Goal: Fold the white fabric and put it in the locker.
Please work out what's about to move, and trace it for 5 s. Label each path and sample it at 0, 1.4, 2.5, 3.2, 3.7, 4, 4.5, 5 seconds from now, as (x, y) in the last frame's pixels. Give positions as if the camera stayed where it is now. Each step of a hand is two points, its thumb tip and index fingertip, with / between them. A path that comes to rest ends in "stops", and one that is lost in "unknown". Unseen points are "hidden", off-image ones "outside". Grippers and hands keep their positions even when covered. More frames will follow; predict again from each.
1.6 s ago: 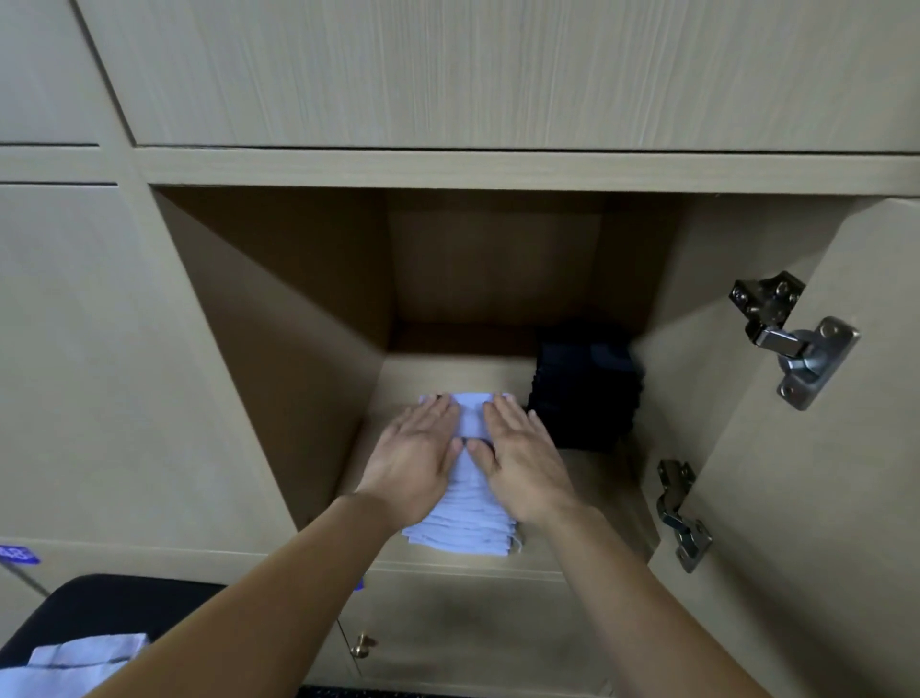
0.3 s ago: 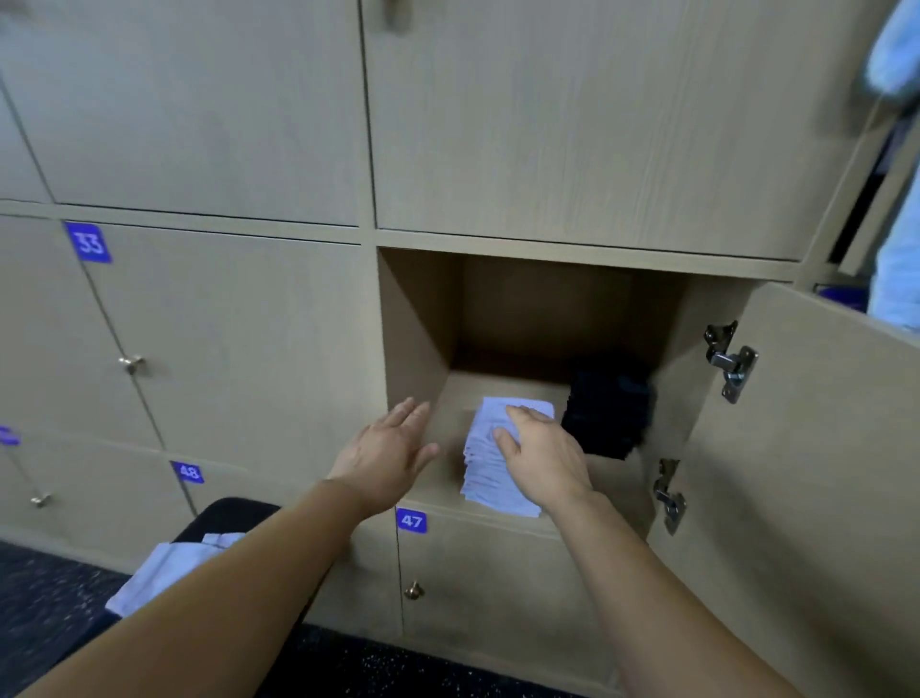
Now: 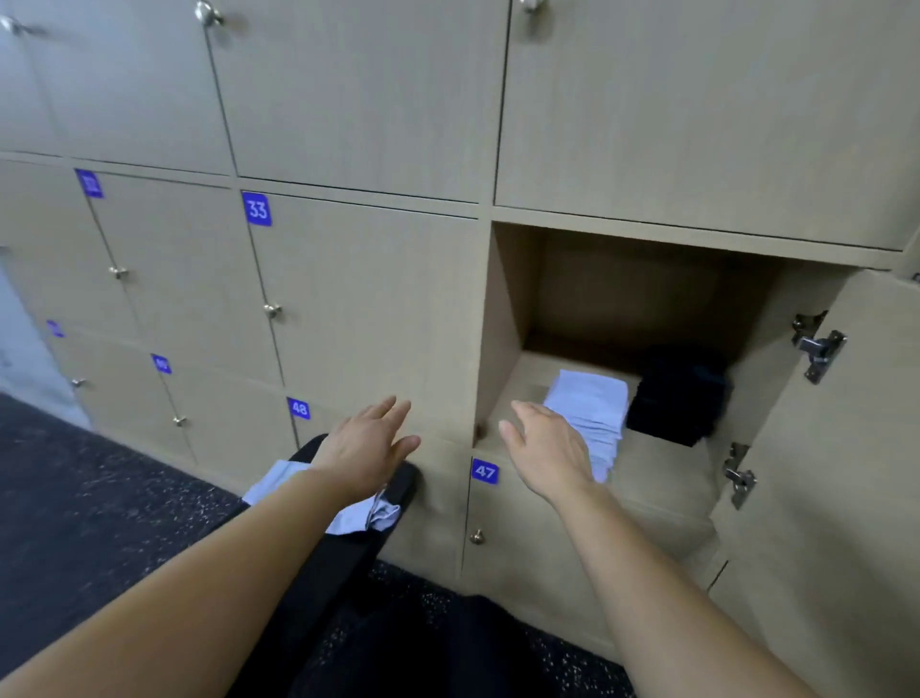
white fabric piece: (280, 484) (303, 510) (313, 470) (347, 432) (415, 409) (428, 408) (507, 416) (578, 394)
left hand: (417, 429)/(407, 391) (289, 519)/(276, 527) (264, 472)/(260, 447) (306, 385)/(307, 403) (403, 416)/(387, 422) (393, 388)/(396, 394) (480, 408)/(474, 401) (549, 388)/(555, 387)
right hand: (507, 418)/(515, 401) (321, 480)/(329, 474) (323, 432)/(320, 431) (373, 388)/(397, 371) (430, 381)/(441, 396) (459, 385)/(471, 412) (542, 419)/(551, 433) (612, 399)/(618, 408)

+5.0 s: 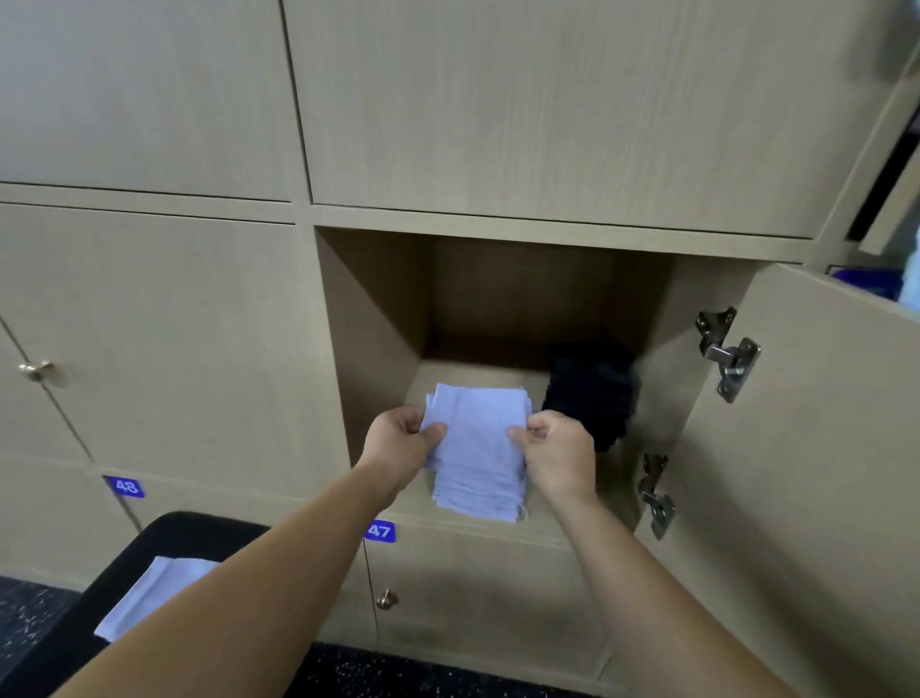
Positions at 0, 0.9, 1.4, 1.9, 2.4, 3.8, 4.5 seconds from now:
white fabric piece: (477, 426) (490, 417) (489, 416) (488, 420) (493, 414) stops
white fabric piece: (155, 593) (155, 593) (155, 593) (155, 593) (155, 593) (173, 604) (183, 605)
left hand: (439, 428)/(447, 424) (465, 413)/(454, 399) (470, 420)/(475, 396) (471, 430)/(469, 399) (412, 449)/(407, 401) (146, 652)/(147, 645) (157, 632)/(149, 649)
right hand: (516, 430)/(524, 440) (521, 414)/(528, 408) (499, 425)/(508, 400) (500, 429)/(507, 406) (487, 437)/(497, 428) (206, 573)/(230, 578) (215, 574)/(212, 580)

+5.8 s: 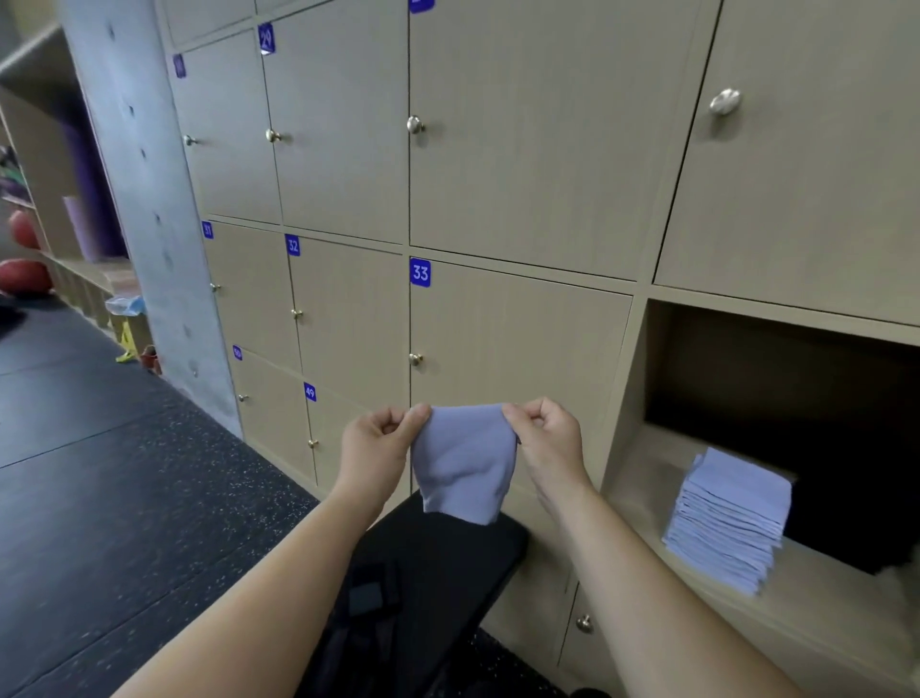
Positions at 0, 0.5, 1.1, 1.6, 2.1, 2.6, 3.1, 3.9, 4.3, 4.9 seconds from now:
white fabric piece: (464, 458) (483, 493) (481, 470) (539, 460) (685, 488) (761, 473) (749, 469) (738, 486) stops
left hand: (424, 406)/(408, 440) (483, 436)/(473, 454) (449, 428)/(446, 460) (507, 437)/(512, 455) (639, 496)/(653, 498) (721, 471)/(727, 464) (716, 466)/(714, 458) (716, 490)/(716, 464) (734, 496)/(716, 459) (724, 572)/(677, 490)
right hand: (506, 408)/(516, 423) (494, 418)/(503, 425) (518, 468)/(525, 468) (562, 483)/(558, 482) (723, 509)/(727, 541) (799, 503)/(800, 509) (781, 487)/(783, 491) (754, 499)/(761, 477) (756, 489)/(757, 472) (731, 571)/(737, 507)

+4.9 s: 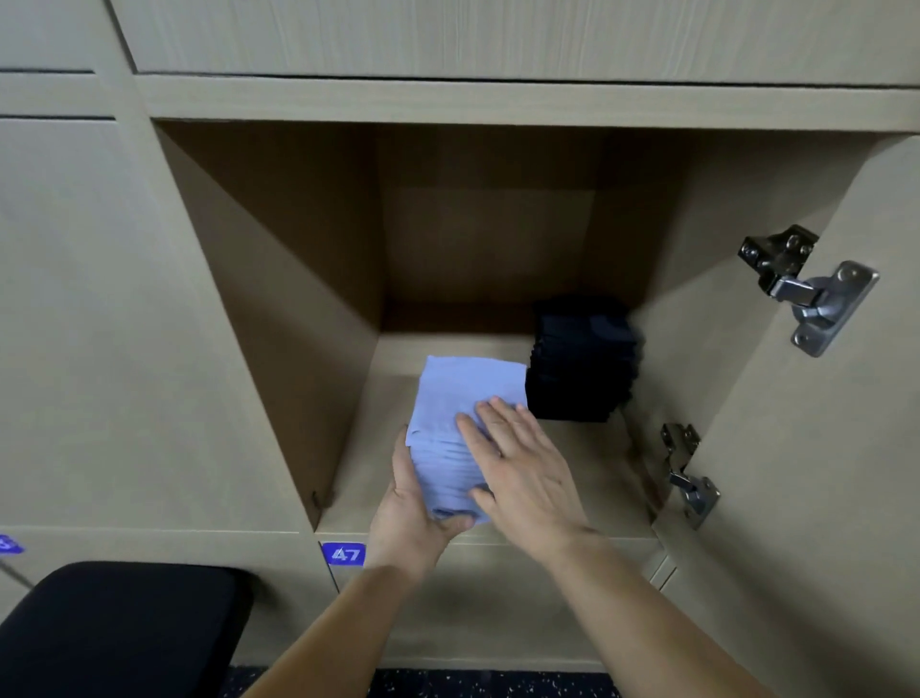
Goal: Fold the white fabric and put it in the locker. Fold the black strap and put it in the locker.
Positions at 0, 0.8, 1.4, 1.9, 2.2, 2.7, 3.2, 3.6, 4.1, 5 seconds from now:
white fabric piece: (467, 391) (474, 337) (491, 316) (495, 312) (499, 311) (503, 317) (503, 317) hidden hidden hidden
stack of folded white fabric: (454, 443) (464, 390) (477, 371) (480, 373) (482, 366) (494, 351) stops
left hand: (477, 518)/(407, 433) (479, 441)/(419, 395) (493, 408)/(433, 369) (492, 422)/(450, 372) (479, 434)/(458, 387) (396, 467)/(346, 396) outside unknown
right hand: (483, 516)/(474, 430) (488, 422)/(483, 365) (508, 400)/(500, 350) (514, 357)/(498, 310) (524, 400)/(513, 349) (433, 453)/(437, 412) outside outside unknown

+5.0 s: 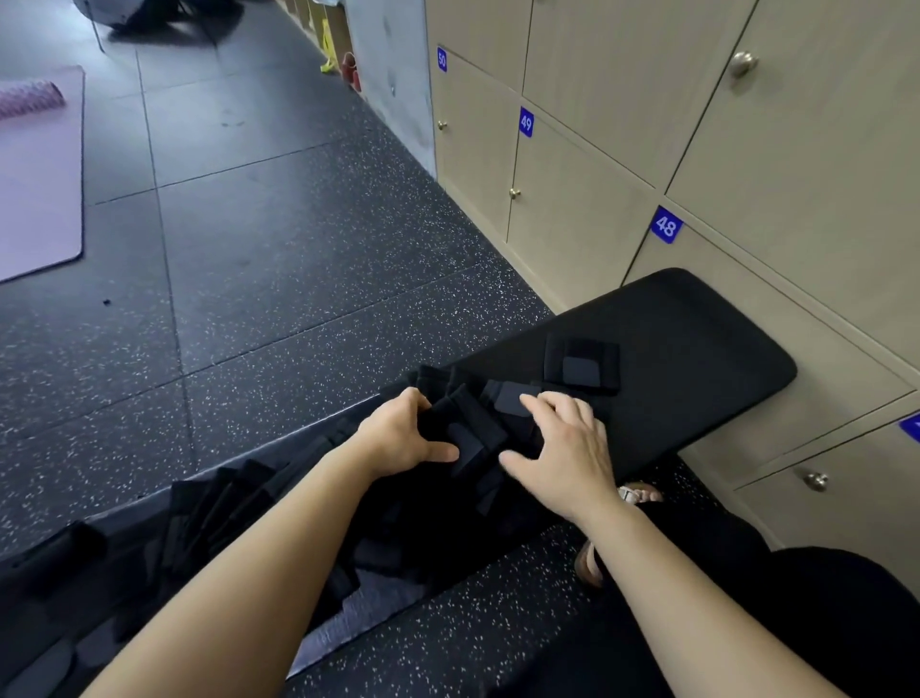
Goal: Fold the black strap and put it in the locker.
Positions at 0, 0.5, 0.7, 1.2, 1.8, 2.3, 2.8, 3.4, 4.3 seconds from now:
bunch of black straps: (457, 449) (461, 458) (444, 448) (486, 441) (496, 432) (626, 403) outside outside outside
black strap: (466, 432) (469, 441) (449, 419) (478, 413) (481, 406) (623, 362) outside outside outside
left hand: (456, 453)/(427, 409) (464, 471)/(450, 443) (453, 439)/(449, 428) (494, 419)/(485, 424) (483, 409)/(491, 414) (619, 369)/(624, 378) outside outside outside
right hand: (502, 446)/(523, 387) (484, 480)/(510, 407) (486, 479)/(512, 407) (549, 404)/(562, 376) (548, 400)/(547, 386) (681, 379)/(685, 357) outside outside outside

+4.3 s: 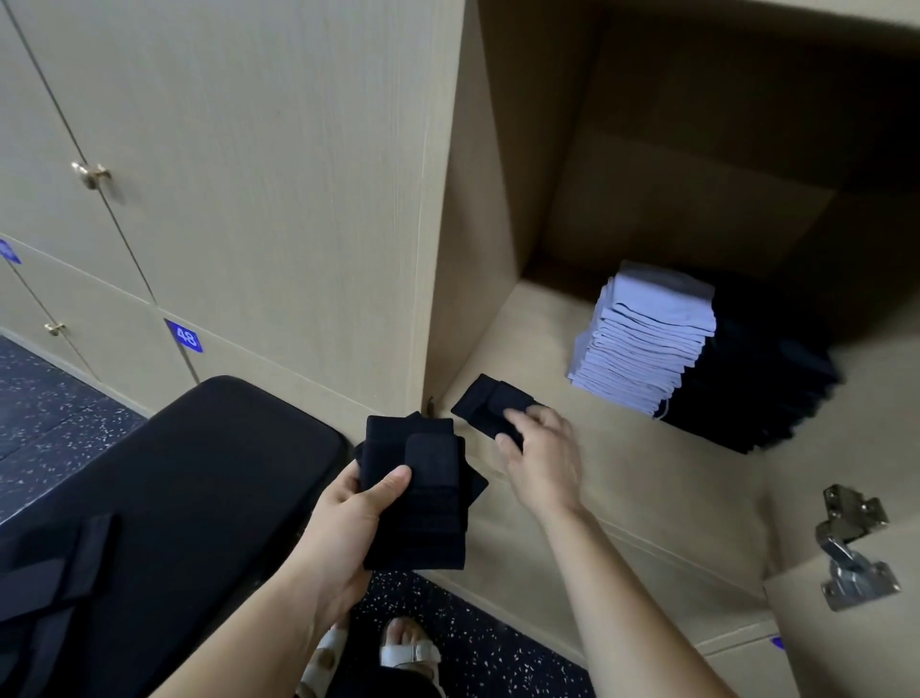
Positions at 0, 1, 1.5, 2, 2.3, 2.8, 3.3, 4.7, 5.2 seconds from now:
bunch of black straps: (417, 496) (384, 617) (367, 595) (381, 548) (372, 532) (378, 520) (357, 492) (371, 480) (326, 527)
black strap: (496, 407) (470, 423) stops
black strap: (415, 472) (394, 548) (390, 510) (397, 474) (429, 423) (422, 435) (508, 395) (487, 404) (487, 404)
left hand: (410, 474)/(415, 454) (387, 568)/(395, 540) (371, 610)/(383, 514) (345, 575)/(378, 483) (337, 563)/(371, 477) (365, 501)/(378, 476) (342, 488)/(351, 469) (351, 483)/(362, 458) (315, 540)/(333, 501)
right hand: (503, 431)/(508, 406) (394, 558)/(425, 485) (406, 481)/(427, 488) (405, 452)/(418, 453) (451, 408)/(469, 419) (446, 421)/(465, 434) (520, 393)/(552, 381) (467, 431)/(471, 435) (366, 496)/(405, 469)

